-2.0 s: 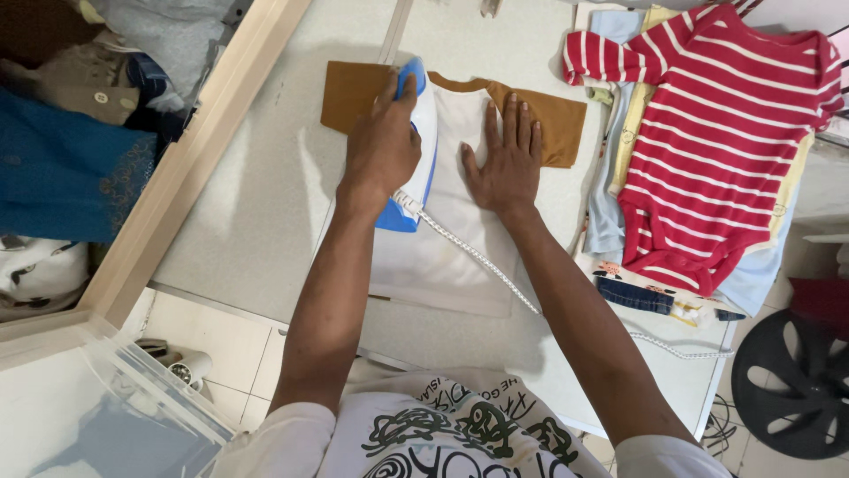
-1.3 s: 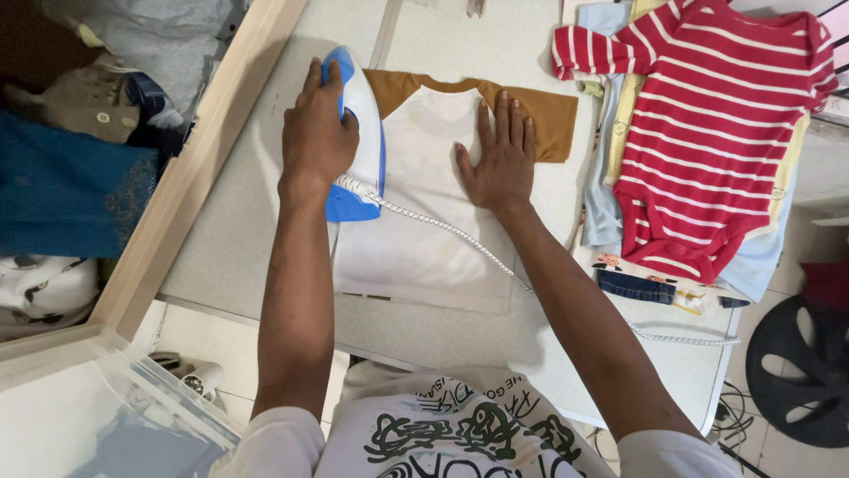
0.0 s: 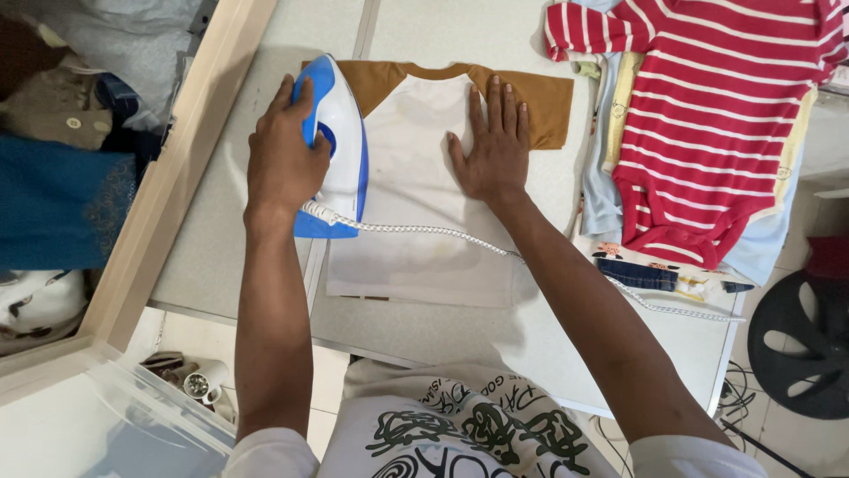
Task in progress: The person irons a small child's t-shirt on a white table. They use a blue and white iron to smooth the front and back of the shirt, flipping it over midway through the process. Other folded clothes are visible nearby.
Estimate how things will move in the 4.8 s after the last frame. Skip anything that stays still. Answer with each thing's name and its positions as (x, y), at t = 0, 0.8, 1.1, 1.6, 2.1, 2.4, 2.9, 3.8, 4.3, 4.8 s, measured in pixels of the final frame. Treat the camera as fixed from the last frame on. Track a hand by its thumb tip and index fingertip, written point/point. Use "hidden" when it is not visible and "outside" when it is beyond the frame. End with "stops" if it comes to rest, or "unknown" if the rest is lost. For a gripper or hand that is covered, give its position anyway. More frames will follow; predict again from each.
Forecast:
blue and white iron: (330, 149) (333, 244) (337, 245) (332, 180) (332, 122) (359, 127) (379, 137) (373, 134) (380, 139) (328, 129)
left hand: (318, 142)/(306, 80) (323, 250)/(314, 196) (329, 248)/(318, 197) (327, 174)/(316, 117) (328, 102)/(317, 42) (355, 114)/(349, 52) (377, 124)/(375, 64) (370, 132)/(360, 68) (379, 129)/(370, 69) (320, 111)/(306, 52)

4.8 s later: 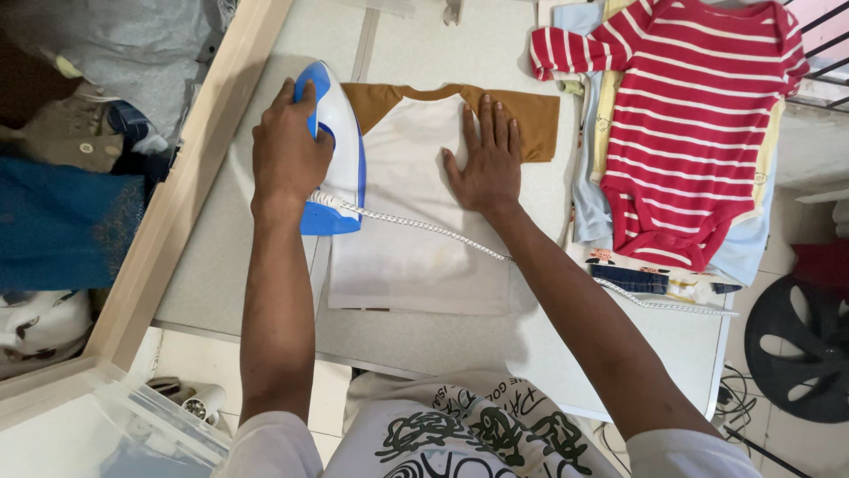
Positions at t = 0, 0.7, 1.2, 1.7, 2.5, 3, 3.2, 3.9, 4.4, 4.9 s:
blue and white iron: (329, 151) (391, 183) (366, 184) (341, 227) (351, 227) (362, 214) (390, 232) (406, 248) (408, 253) (407, 243)
left hand: (322, 135)/(308, 82) (389, 181)/(383, 129) (359, 184)/(348, 130) (332, 228)/(327, 183) (343, 227)/(336, 185) (356, 221)/(349, 174) (382, 236)/(379, 188) (432, 241)/(402, 200) (362, 217)/(357, 183) (368, 232)/(367, 199)
right hand: (445, 151)/(472, 104) (441, 150)/(467, 102) (443, 149)/(468, 103) (440, 151)/(466, 105) (439, 151)/(466, 107) (438, 150)/(463, 106) (439, 150)/(463, 106) (448, 148)/(461, 93) (450, 179)/(455, 132) (390, 306)/(405, 226)

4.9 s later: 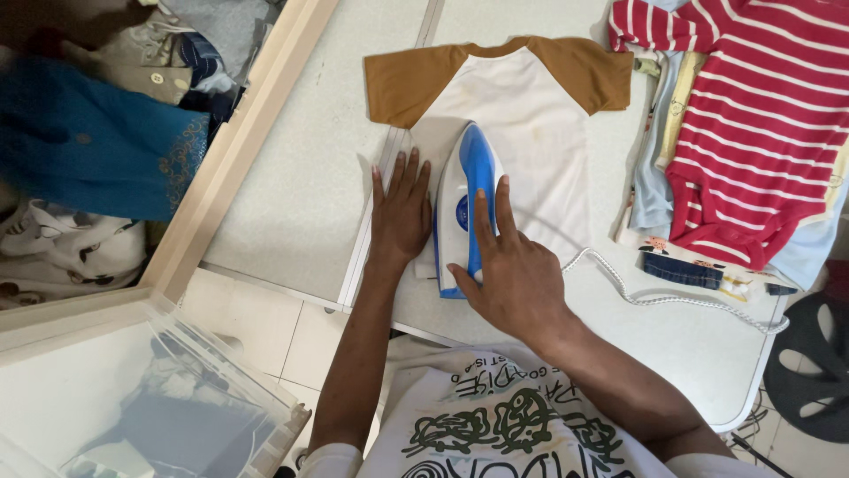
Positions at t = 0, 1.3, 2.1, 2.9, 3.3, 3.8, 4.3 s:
blue and white iron: (471, 211) (483, 187) (480, 188) (487, 164) (490, 135) (502, 208) (516, 162)
left hand: (423, 197)/(426, 162) (431, 198)/(425, 165) (426, 168)/(420, 130) (430, 150)/(436, 108) (435, 142)/(436, 104) (439, 137)/(433, 101) (453, 134)/(454, 96)
right hand: (455, 272)/(480, 192) (500, 218)/(504, 167) (498, 231)/(498, 185) (521, 188)/(491, 123) (521, 157)/(491, 89) (541, 243)/(505, 183) (534, 185)/(528, 129)

